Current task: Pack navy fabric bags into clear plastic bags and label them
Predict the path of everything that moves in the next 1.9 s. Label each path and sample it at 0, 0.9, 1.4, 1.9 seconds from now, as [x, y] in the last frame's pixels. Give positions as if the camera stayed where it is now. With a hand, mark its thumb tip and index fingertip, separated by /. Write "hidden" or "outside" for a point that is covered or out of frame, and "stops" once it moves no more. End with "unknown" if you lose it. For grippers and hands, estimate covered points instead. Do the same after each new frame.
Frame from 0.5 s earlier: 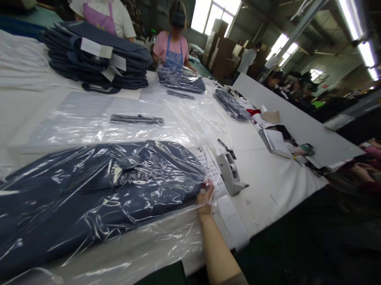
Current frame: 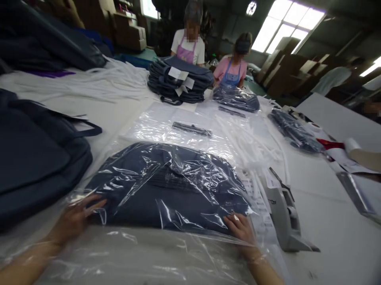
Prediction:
navy bag in clear plastic bag: [170, 188] [166, 186] [164, 186] [153, 180]
left hand: [96, 207]/[105, 203] [84, 239]/[91, 224] [166, 223]/[166, 227] [193, 218]/[202, 208]
right hand: [230, 226]/[222, 219] [187, 224]/[179, 213] [182, 226]/[177, 214] [180, 226]/[176, 216]

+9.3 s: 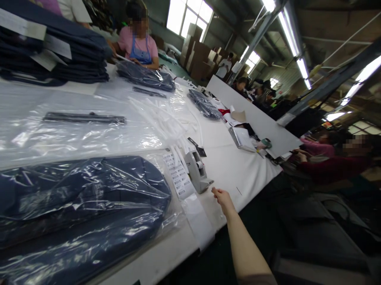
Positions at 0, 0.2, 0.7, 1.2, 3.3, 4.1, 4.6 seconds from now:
right hand: [213, 186]/[215, 193] [208, 189]/[214, 194] [140, 209]/[143, 194] outside/[58, 265] [146, 194]/[155, 197] outside [97, 257]/[85, 274]

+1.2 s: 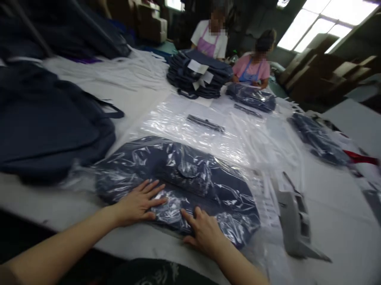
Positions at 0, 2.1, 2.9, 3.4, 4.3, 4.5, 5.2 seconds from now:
navy bag in clear plastic bag: [177, 188] [170, 188] [149, 180] [159, 184] hidden [95, 206] [146, 223]
left hand: [154, 223]/[166, 204] [125, 204]/[130, 187] [123, 217]/[132, 187] [123, 216]/[131, 188] [138, 151]/[151, 130] unknown
right hand: [183, 244]/[181, 212] [253, 211]/[255, 218] [148, 158]/[155, 156] [197, 227]/[184, 229] [263, 190]/[264, 182] [156, 211]/[153, 206] [205, 237]/[207, 213]

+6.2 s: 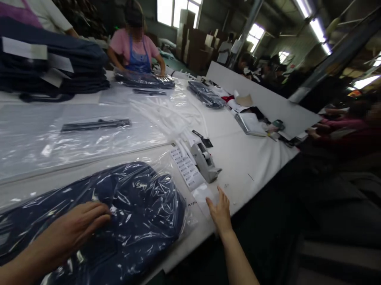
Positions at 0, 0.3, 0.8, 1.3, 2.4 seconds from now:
navy bag in clear plastic bag: [59, 237] [112, 197] [112, 197] [112, 197] outside
white label sheet: [188, 170] [187, 168] [191, 171] [190, 166] [155, 178]
right hand: [208, 199]/[214, 188] [205, 196]/[208, 185] [212, 201]/[209, 190] [197, 184]/[192, 184] [52, 231]/[55, 232]

